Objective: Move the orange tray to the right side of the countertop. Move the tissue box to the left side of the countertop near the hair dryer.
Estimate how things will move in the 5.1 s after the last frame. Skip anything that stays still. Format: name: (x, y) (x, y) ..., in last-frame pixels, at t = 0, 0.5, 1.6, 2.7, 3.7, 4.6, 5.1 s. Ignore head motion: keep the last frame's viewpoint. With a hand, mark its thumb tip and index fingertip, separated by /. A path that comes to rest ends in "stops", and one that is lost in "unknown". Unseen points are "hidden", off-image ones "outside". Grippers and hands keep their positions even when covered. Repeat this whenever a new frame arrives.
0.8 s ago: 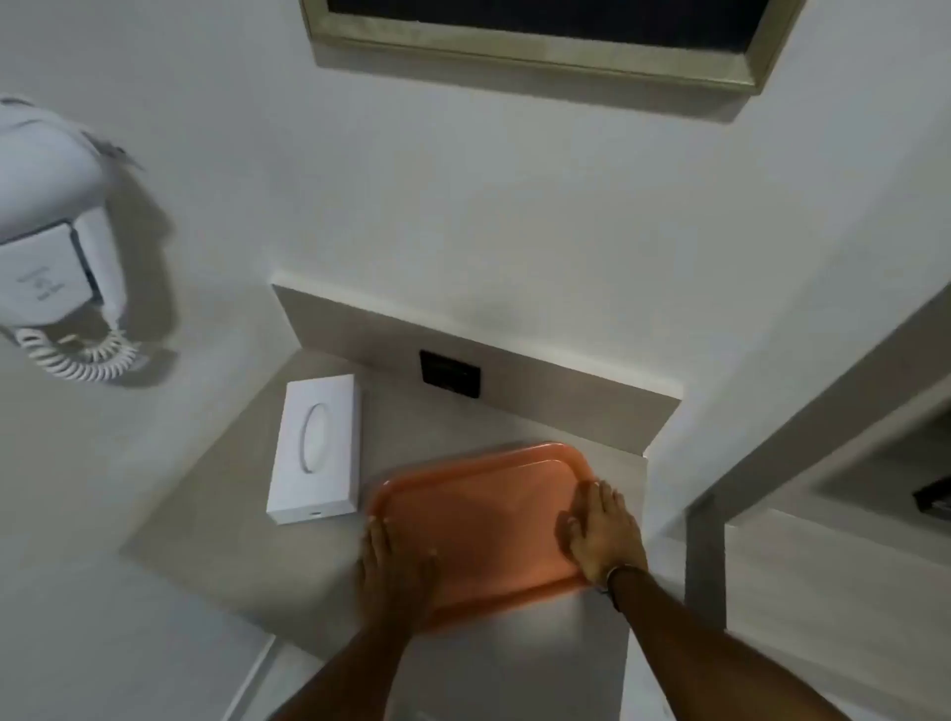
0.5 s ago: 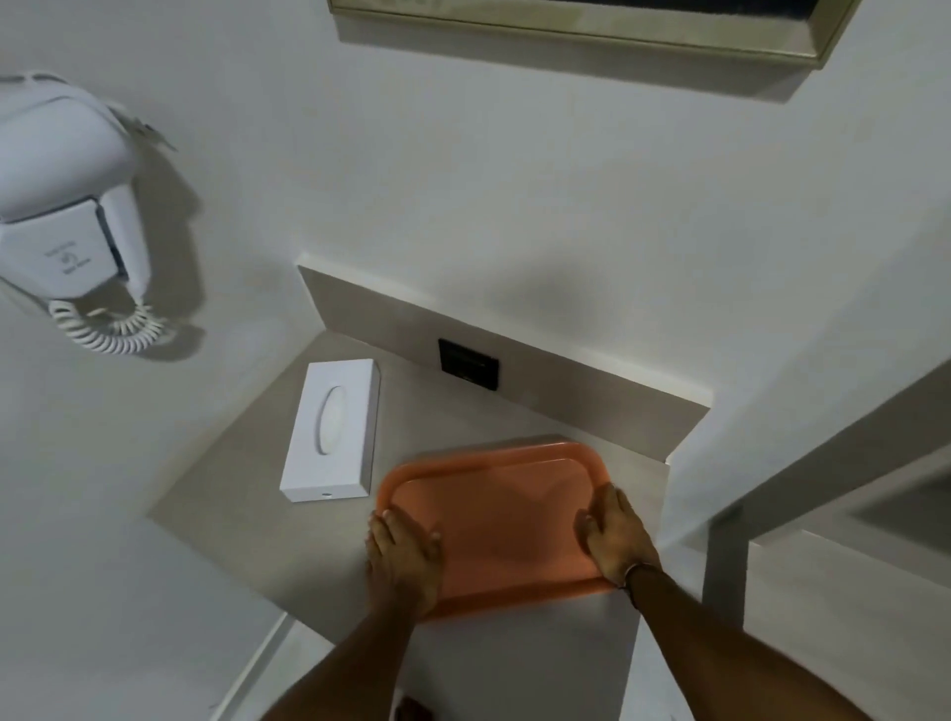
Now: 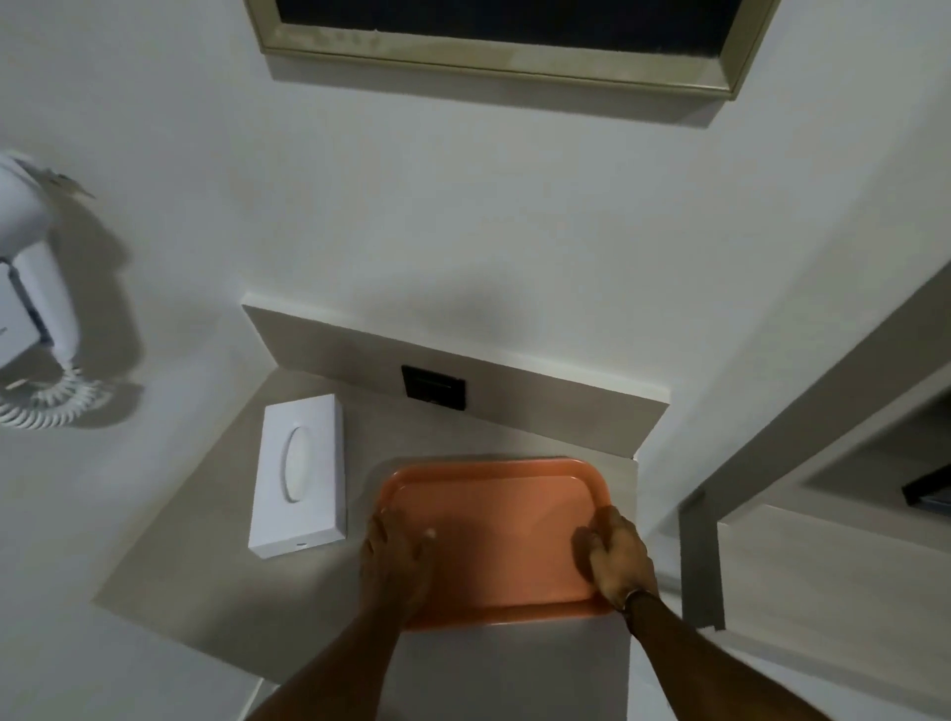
orange plastic tray: (498, 541) (515, 530) (515, 527) (533, 494) stops
white tissue box: (299, 473) (299, 473) (299, 473) (299, 473) (293, 470) (283, 435) (279, 425)
left hand: (430, 533)/(391, 510) (452, 491)/(420, 465) (465, 641)/(451, 577) (490, 595)/(475, 534) (266, 537)/(228, 494) (258, 484)/(237, 444) (250, 471)/(235, 431)
right hand: (585, 527)/(595, 514) (607, 551)/(617, 539) (523, 637)/(543, 585) (537, 605)/(560, 554) (304, 532)/(341, 485) (265, 484)/(297, 449) (260, 470)/(295, 438)

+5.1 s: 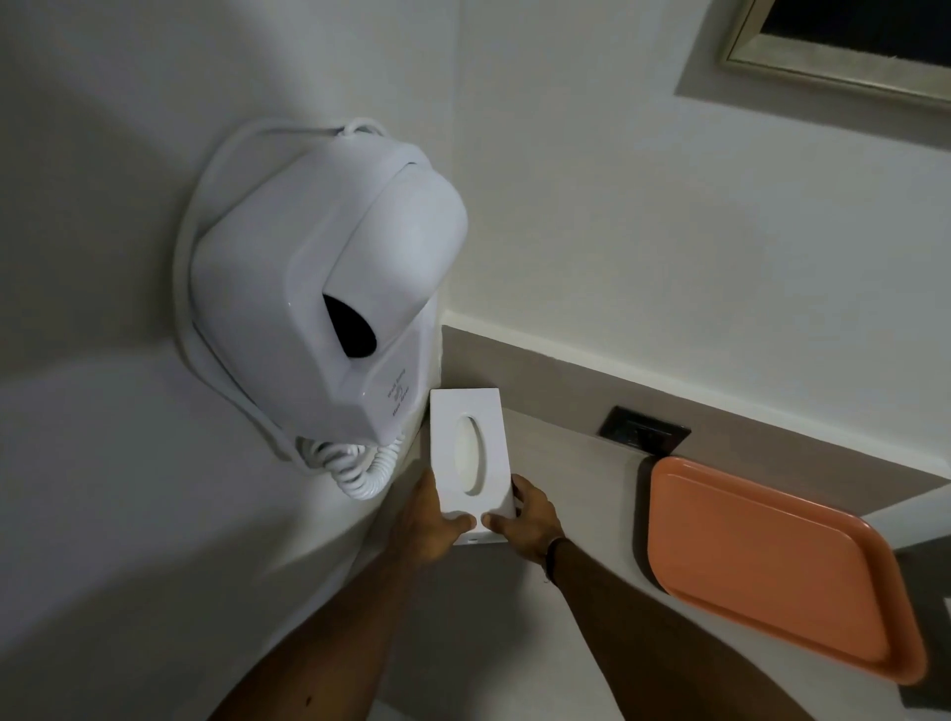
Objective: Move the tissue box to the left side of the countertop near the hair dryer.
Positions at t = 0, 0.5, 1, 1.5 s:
white tissue box: (470, 461) (470, 463) (461, 458) (447, 444)
left hand: (473, 520)/(441, 470) (481, 561)/(465, 496) (466, 575)/(451, 503) (427, 571)/(421, 486)
right hand: (482, 520)/(503, 480) (500, 560)/(496, 496) (487, 578)/(471, 505) (467, 564)/(439, 492)

